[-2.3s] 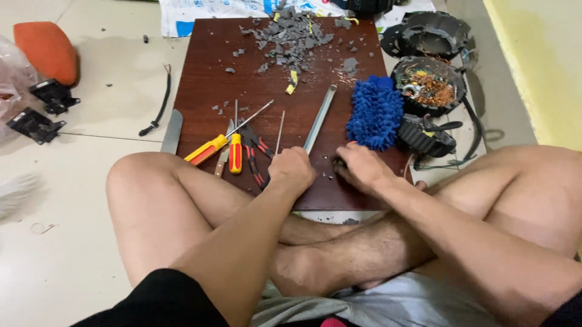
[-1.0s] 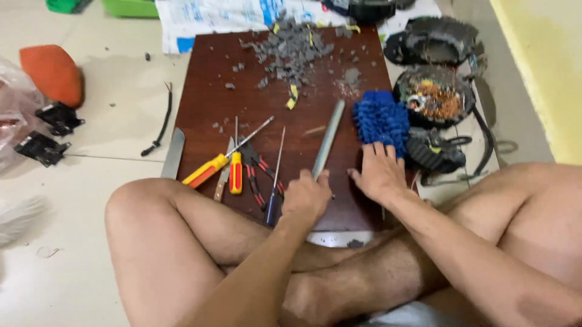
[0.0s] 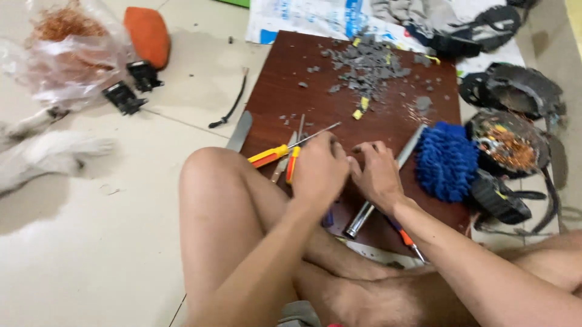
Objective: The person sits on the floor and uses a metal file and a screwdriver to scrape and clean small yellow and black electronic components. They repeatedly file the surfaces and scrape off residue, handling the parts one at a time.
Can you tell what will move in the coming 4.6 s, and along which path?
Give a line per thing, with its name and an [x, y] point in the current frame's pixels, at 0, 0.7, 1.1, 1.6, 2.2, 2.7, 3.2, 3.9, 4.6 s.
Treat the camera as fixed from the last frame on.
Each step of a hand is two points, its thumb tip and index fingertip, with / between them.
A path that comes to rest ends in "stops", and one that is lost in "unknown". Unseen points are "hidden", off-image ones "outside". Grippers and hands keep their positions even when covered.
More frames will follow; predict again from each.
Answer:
small yellow and black electronic component: hidden hidden hidden [93, 179] [217, 186] [363, 194] [368, 210] stops
left hand: [334, 148]/[335, 148] [157, 182]/[143, 177] [131, 176]/[101, 161] [119, 180]/[118, 180] [201, 116]/[201, 117] [358, 197]/[354, 192] [366, 219]/[362, 205] [361, 213]/[361, 208] [358, 207]/[360, 208]
right hand: [351, 160]/[355, 152] [218, 130]/[219, 125] [214, 128]/[214, 124] [221, 126]/[221, 127] [230, 136]/[230, 125] [376, 199]/[374, 189] [375, 217]/[373, 208] [373, 220]/[369, 213] [377, 218]/[372, 210]

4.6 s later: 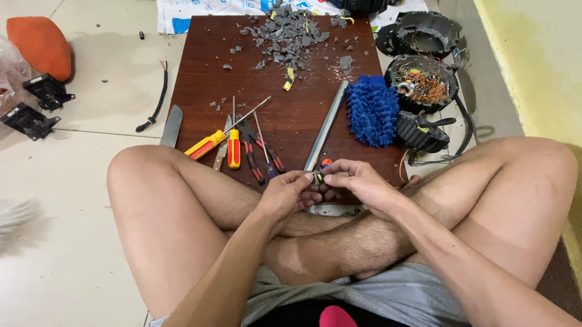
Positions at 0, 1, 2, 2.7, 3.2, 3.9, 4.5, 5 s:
left hand: [309, 175]/[313, 177] [323, 192]/[318, 187] [315, 188]/[312, 179] [317, 185]/[313, 177] [317, 187]/[312, 178] [319, 192]/[314, 180] stops
right hand: [328, 179]/[322, 174] [324, 189]/[323, 184] [323, 186]/[317, 174] [325, 185]/[321, 171] [320, 176]/[321, 183] [325, 178]/[324, 187] [327, 179]/[325, 189] [326, 184]/[326, 193]

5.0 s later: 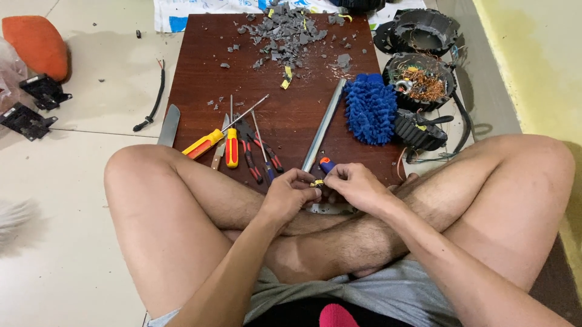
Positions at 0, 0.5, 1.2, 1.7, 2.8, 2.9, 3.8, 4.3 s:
long silver metal file: [319, 136] [319, 136] [319, 136] [319, 136] [319, 136] [319, 136] [306, 130] [304, 136]
small yellow and black electronic component: [317, 183] [319, 180] [315, 179] [316, 184] [315, 176] [317, 177] [340, 141] [323, 122]
left hand: [320, 194]/[313, 181] [323, 188]/[320, 175] [320, 188]/[316, 175] [324, 193]/[319, 182] [310, 178]/[314, 176] [313, 177]/[313, 173] [312, 150]/[295, 162] [305, 171]/[292, 177]
right hand: [325, 183]/[325, 192] [326, 178]/[326, 186] [322, 174]/[323, 180] [324, 179]/[323, 189] [322, 182]/[315, 169] [321, 182]/[315, 171] [336, 153]/[341, 144] [321, 130]/[329, 119]

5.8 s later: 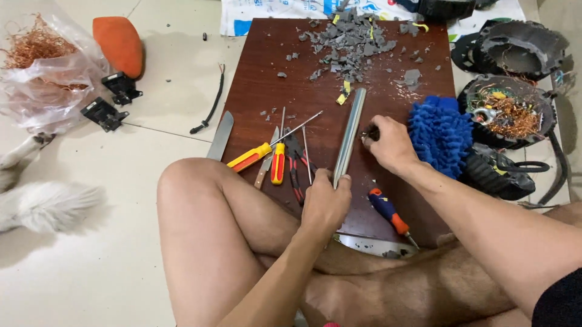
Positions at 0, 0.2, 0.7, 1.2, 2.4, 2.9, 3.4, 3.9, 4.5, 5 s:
long silver metal file: [344, 156] [353, 156] [370, 133] [362, 129] [361, 156] [356, 165] [364, 156] [386, 160] [388, 122] [382, 118]
small yellow and black electronic component: [369, 134] [376, 132] [414, 137] [408, 137] [392, 137] [392, 131] [389, 127] [389, 127] hidden hidden
blue and orange screwdriver: [391, 214] [391, 214] [391, 214] [391, 214] [391, 214] [391, 214] [448, 199] hidden hidden hidden
left hand: [347, 177]/[336, 180] [352, 174]/[338, 181] [365, 164]/[349, 169] [361, 149]/[345, 153] [361, 174]/[348, 177] [357, 181]/[345, 180] [367, 165]/[351, 175] [387, 170]/[370, 178] [390, 135]/[370, 150] [384, 137]/[362, 146]
right hand: [363, 142]/[369, 132] [372, 144]/[378, 135] [409, 152]/[410, 137] [407, 150]/[415, 137] [394, 146]/[394, 131] [400, 132]/[412, 121] [421, 171]/[425, 160] [420, 169]/[422, 164] [416, 174]/[420, 168] [416, 171]/[420, 162]

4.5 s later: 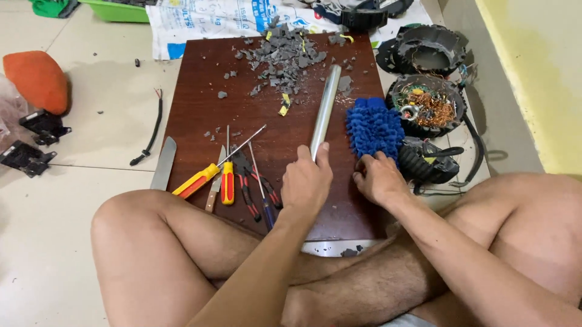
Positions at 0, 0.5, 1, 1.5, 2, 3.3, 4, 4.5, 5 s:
long silver metal file: [319, 134] [315, 130] [299, 164] [303, 166] [298, 180] stops
small yellow and black electronic component: hidden hidden [358, 161] [343, 147] [328, 199] [325, 213] [315, 221] [320, 215] [318, 216]
left hand: [323, 146]/[311, 161] [319, 148]/[304, 158] [305, 161]/[295, 176] [311, 189]/[300, 175] [327, 200]/[322, 198] [321, 210]/[316, 205] [314, 211]/[312, 213] [315, 209]/[316, 215] [317, 217]/[316, 208]
right hand: [358, 177]/[361, 171] [357, 175]/[361, 165] [360, 172]/[366, 163] [344, 154]/[347, 144] [331, 205]/[333, 187] [328, 224]/[324, 203] [324, 220]/[322, 213] [326, 208]/[321, 211] [327, 220]/[322, 213]

